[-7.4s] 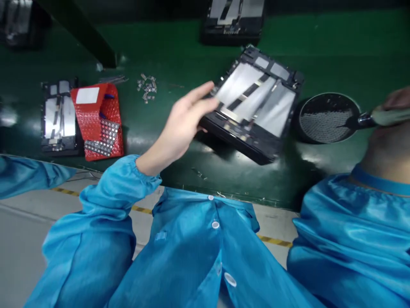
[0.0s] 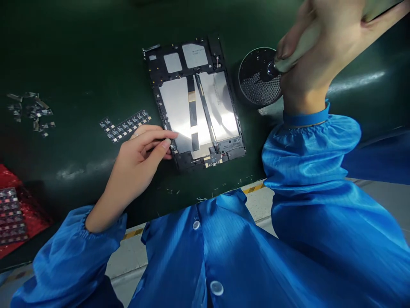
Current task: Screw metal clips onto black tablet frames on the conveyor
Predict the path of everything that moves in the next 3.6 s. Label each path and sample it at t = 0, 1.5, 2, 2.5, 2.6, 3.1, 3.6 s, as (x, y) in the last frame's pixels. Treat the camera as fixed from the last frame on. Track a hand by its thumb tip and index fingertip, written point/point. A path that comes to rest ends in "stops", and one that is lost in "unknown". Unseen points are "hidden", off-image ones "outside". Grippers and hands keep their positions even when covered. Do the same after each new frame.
grey electric screwdriver: (320, 34) hidden hidden hidden (389, 2) outside outside
black tablet frame on black tray: (194, 104) (194, 104) (194, 104) (197, 115) (192, 96) outside outside
left hand: (169, 143)/(179, 137) (181, 142)/(186, 144) (165, 148)/(173, 156) (199, 167)/(202, 146) (185, 146)/(191, 120) (108, 34)/outside outside

